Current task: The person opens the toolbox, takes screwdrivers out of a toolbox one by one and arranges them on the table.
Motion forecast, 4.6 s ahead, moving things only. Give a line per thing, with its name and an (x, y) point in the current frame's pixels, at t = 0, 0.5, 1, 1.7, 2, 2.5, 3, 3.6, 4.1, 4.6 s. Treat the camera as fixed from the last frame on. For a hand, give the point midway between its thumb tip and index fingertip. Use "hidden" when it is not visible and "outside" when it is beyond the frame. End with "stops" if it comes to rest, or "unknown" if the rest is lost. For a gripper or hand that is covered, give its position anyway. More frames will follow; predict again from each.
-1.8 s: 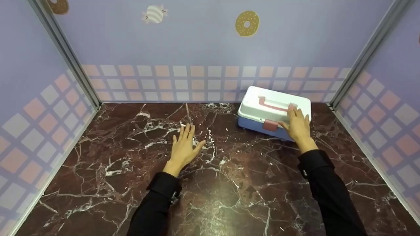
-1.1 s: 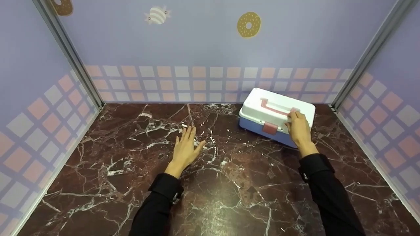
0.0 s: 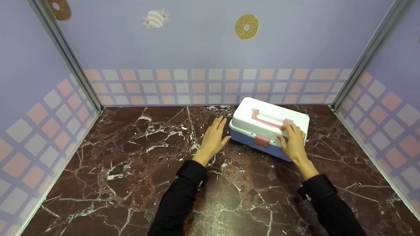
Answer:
blue toolbox with white lid and pink handle: (268, 128) (264, 132) (258, 135) (244, 139) (244, 140) (245, 139) (241, 145) (238, 149) stops
left hand: (225, 124) (238, 122) (236, 131) (229, 144) (227, 135) (212, 117) (213, 134) (219, 151) (223, 153) (255, 164)
right hand: (276, 130) (271, 134) (267, 137) (259, 138) (262, 138) (265, 141) (262, 132) (254, 124) (252, 126) (253, 137)

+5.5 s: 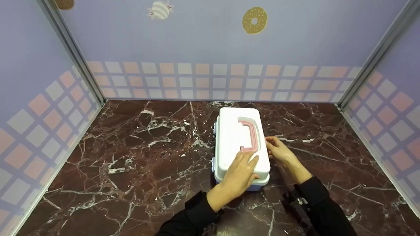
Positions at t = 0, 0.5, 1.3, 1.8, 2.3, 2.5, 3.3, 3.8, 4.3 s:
blue toolbox with white lid and pink handle: (241, 149) (241, 149) (240, 149) (238, 148) (235, 148) (234, 148) (228, 148) (224, 149) (222, 150)
left hand: (257, 163) (257, 163) (248, 154) (242, 150) (228, 142) (219, 142) (168, 149) (156, 168) (158, 173)
right hand: (262, 138) (267, 141) (261, 141) (250, 131) (230, 123) (240, 123) (259, 153) stops

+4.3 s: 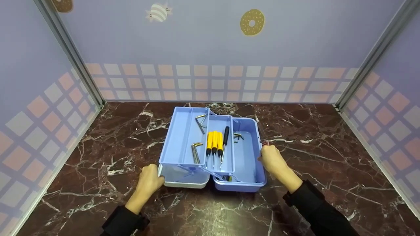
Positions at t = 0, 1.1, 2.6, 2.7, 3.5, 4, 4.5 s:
black-handled screwdriver: (224, 143) (224, 143) (223, 142) (223, 142) (223, 137) (233, 121) (280, 124)
left hand: (157, 175) (166, 136) stops
right hand: (258, 156) (259, 156) (223, 129) (223, 127) (221, 128) (232, 114) (275, 114)

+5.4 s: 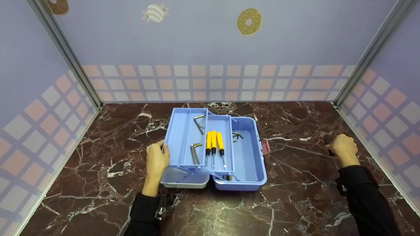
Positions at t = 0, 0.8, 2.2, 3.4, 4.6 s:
black-handled screwdriver: (331, 154) (334, 165) hidden (334, 165) (334, 165)
right hand: (327, 144) (331, 155) (306, 130) (218, 129) (218, 139)

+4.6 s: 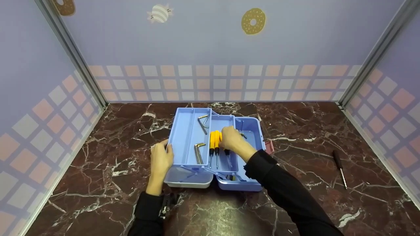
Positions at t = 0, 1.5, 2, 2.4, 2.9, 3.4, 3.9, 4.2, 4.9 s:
yellow-handled screwdriver: (226, 150) (287, 132) (318, 147) (330, 157) (332, 165) (333, 166) stops
right hand: (222, 139) (282, 123) (312, 137) (324, 147) (327, 154) unknown

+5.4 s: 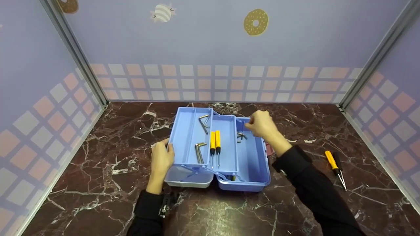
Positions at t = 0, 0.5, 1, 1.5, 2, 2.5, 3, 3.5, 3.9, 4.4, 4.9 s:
yellow-handled screwdriver: (218, 149) (218, 149) (218, 150) (222, 150) (225, 149) (239, 139) (278, 136) (310, 147) (320, 157) (326, 164) (327, 167)
right hand: (245, 124) (223, 131) (218, 137) (219, 138) (220, 137) (232, 129) (272, 127) (303, 138) (314, 147) (319, 152) (318, 156)

